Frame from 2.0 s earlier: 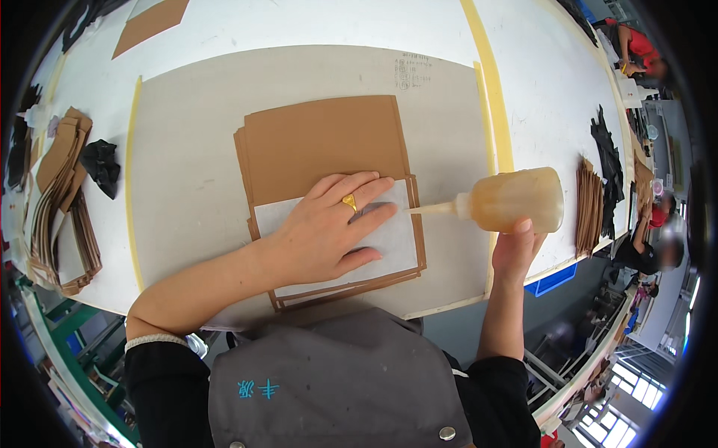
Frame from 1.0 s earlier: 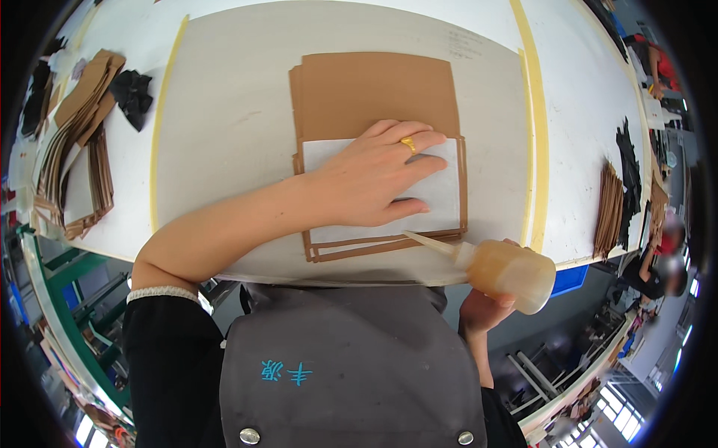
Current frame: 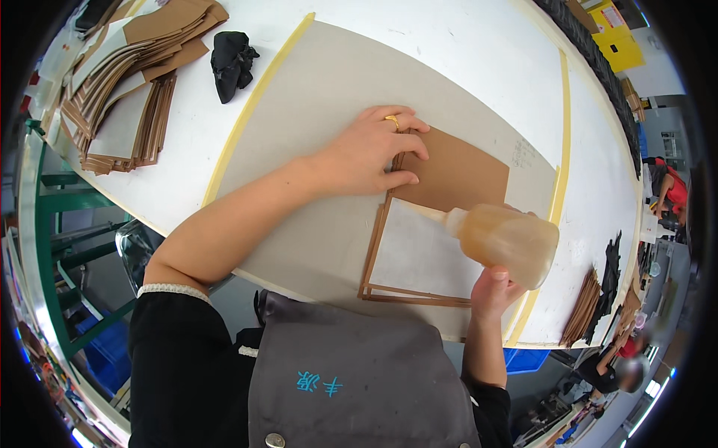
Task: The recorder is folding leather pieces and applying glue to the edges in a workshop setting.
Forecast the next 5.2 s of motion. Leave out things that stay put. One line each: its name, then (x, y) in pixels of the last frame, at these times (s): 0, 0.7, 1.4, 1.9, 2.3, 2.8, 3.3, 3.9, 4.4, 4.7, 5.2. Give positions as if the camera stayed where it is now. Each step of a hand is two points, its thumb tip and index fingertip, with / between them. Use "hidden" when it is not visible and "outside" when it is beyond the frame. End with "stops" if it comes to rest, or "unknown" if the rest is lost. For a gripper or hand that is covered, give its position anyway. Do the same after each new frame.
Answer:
glue squeeze bottle: (503, 241) (496, 233) (553, 228) (556, 227) (555, 227) (554, 225) (555, 222) (556, 222) (556, 224) (551, 214) (553, 223)
brown leather piece with white lining: (441, 211) (441, 211) (441, 211) (441, 211) (441, 211) (441, 211) (444, 212) (430, 216) (446, 222) (426, 211) (420, 93)
left hand: (412, 178)/(418, 160) (409, 179)/(419, 159) (415, 166)/(423, 147) (453, 144)/(453, 140) (457, 151)/(458, 151) (487, 174)/(492, 175) (496, 185)/(498, 183) (454, 224)/(483, 207) (489, 204)/(507, 214) (468, 213)/(474, 195) (429, 59)/(406, 56)
right hand: (498, 268)/(533, 216) (488, 260)/(516, 214) (574, 243)/(551, 211) (572, 241)/(556, 223) (571, 239)/(555, 221) (570, 237)/(552, 220) (570, 234)/(553, 215) (570, 232)/(554, 215) (572, 234)/(553, 216) (567, 228)/(549, 210) (570, 237)/(554, 219)

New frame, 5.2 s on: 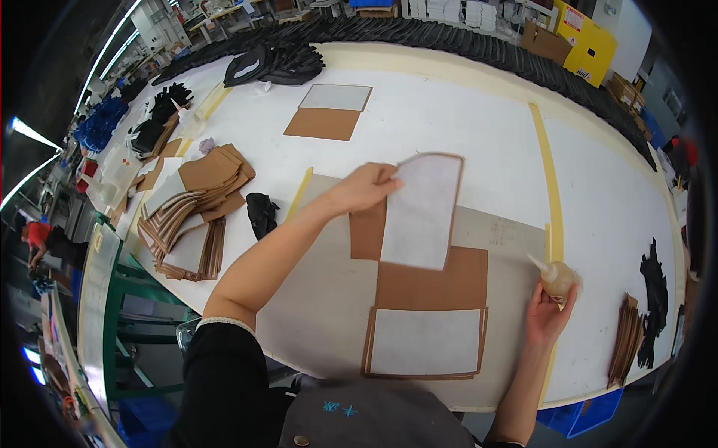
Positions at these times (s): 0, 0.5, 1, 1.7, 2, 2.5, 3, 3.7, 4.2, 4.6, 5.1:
glue squeeze bottle: (558, 279) (559, 280) (562, 334) (550, 326) (550, 323) (550, 353) (523, 403) (495, 354) (457, 327) (462, 326) (465, 341)
brown leather piece with white lining: (402, 213) (305, 142) (314, 148) stops
left hand: (399, 184)/(383, 187) (281, 131)/(258, 143) (450, 333)/(465, 312) (445, 357)/(466, 329) (442, 357)/(465, 328) (443, 354)/(465, 327) (446, 351)/(467, 324) (447, 328)/(457, 305) (408, 293)/(415, 271) stops
right hand: (576, 284)/(559, 274) (577, 285)/(560, 272) (572, 342)/(571, 323) (550, 338)/(563, 316) (555, 332)/(560, 313) (550, 363)/(564, 337) (522, 414)/(540, 388) (498, 374)/(509, 334) (432, 352)/(491, 293) (443, 351)/(486, 296) (460, 361)/(478, 323)

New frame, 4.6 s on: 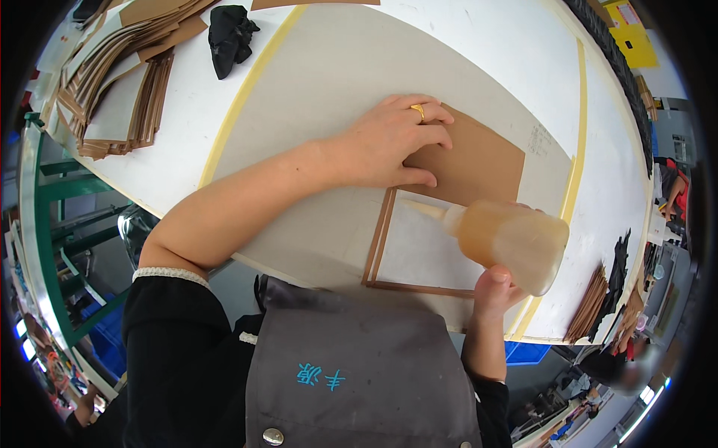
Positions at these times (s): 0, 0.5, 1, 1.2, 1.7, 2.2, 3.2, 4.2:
glue squeeze bottle: (507, 242) (493, 256) (572, 224) (572, 218) (569, 217) (570, 216) (554, 278) (552, 266)
brown leather piece with white lining: (449, 202) (449, 202) (449, 202) (449, 202) (455, 202) (404, 52) (305, 36) (305, 36)
left hand: (426, 178)/(443, 149) (431, 172)/(446, 142) (469, 133)/(469, 122) (469, 132)/(467, 126) (486, 161)/(484, 140) (375, 18)/(365, 30) (240, 103)/(232, 63) (457, 254)/(485, 227)
right hand: (489, 273)/(532, 211) (492, 284)/(504, 236) (588, 237)/(572, 216) (587, 232)/(570, 214) (586, 232)/(569, 210) (585, 232)/(568, 211) (567, 291)/(559, 266) (558, 280)/(564, 258)

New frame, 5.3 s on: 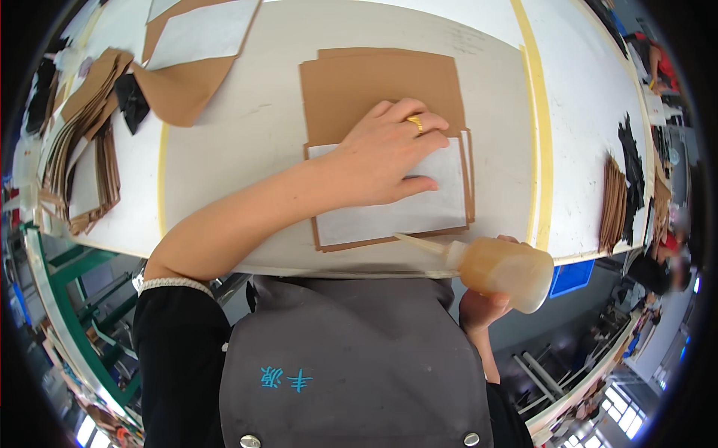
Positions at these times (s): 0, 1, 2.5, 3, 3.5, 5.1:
glue squeeze bottle: (500, 270) (432, 160) (557, 123) (556, 122) (555, 132) (559, 143)
brown leather piece with white lining: (384, 143) (384, 143) (384, 143) (386, 133) (404, 38) outside
left hand: (429, 183)/(443, 145) (340, 126)/(349, 101) (382, 67)/(382, 60) (390, 58)/(387, 54) (414, 4)/(400, 14) (398, 18)/outside
right hand: (504, 300)/(521, 241) (406, 200)/(468, 108) (582, 135)/(558, 117) (579, 132)/(554, 115) (577, 143)/(554, 123) (579, 154)/(556, 133)

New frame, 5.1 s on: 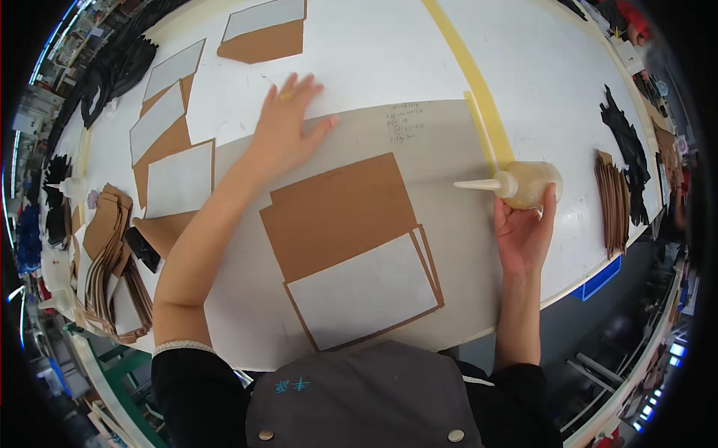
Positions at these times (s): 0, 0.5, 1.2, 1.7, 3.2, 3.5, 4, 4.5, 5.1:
glue squeeze bottle: (527, 185) (529, 242) (512, 247) (515, 262) (403, 326) (422, 254) (367, 274) (392, 283) (526, 171)
left hand: (332, 123)/(313, 84) (368, 324)/(392, 281) (386, 321)/(400, 270) (385, 320)/(397, 266) (367, 260)/(378, 239) (297, 235)/(299, 220) (301, 240)/(300, 223) (299, 237)/(298, 220) (335, 198)/(331, 180)
right hand: (550, 188)/(523, 173) (546, 253)/(534, 225) (516, 264)/(525, 231) (517, 282)/(531, 237) (397, 362)/(424, 281) (421, 290)/(444, 220) (346, 313)/(395, 219) (385, 315)/(404, 251) (547, 174)/(522, 157)

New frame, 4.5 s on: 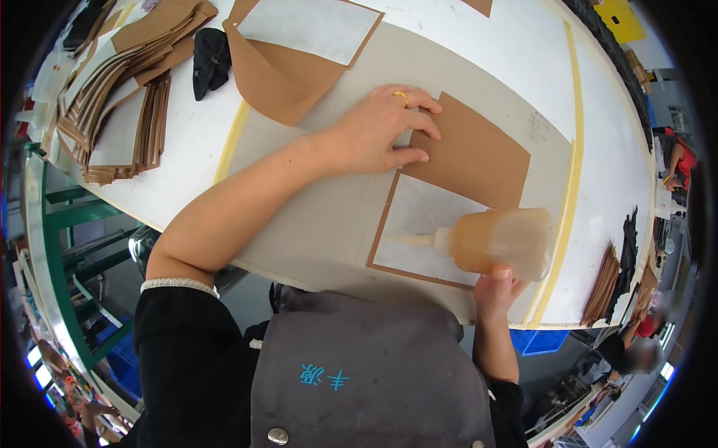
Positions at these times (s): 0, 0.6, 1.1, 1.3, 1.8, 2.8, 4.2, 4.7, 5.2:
glue squeeze bottle: (497, 243) (582, 221) (577, 215) (573, 219) (573, 218) (553, 276) (527, 335) (507, 328) (478, 294)
brown leather piece with white lining: (451, 190) (451, 190) (451, 190) (443, 208) outside (448, 18) stops
left hand: (418, 155)/(430, 139) (468, 144)/(473, 128) (481, 171)/(479, 150) (462, 208)/(455, 187) outside (466, 249)/(495, 229) (463, 243)/(496, 222) (464, 248)/(491, 229) (471, 242)/(492, 224)
right hand: (492, 267)/(507, 222) (596, 232)/(582, 211) (592, 227)/(576, 206) (589, 231)/(574, 210) (588, 232)/(574, 210) (556, 289)/(562, 270) (530, 353)/(539, 325) (504, 352)/(527, 309) (471, 327)/(504, 262)

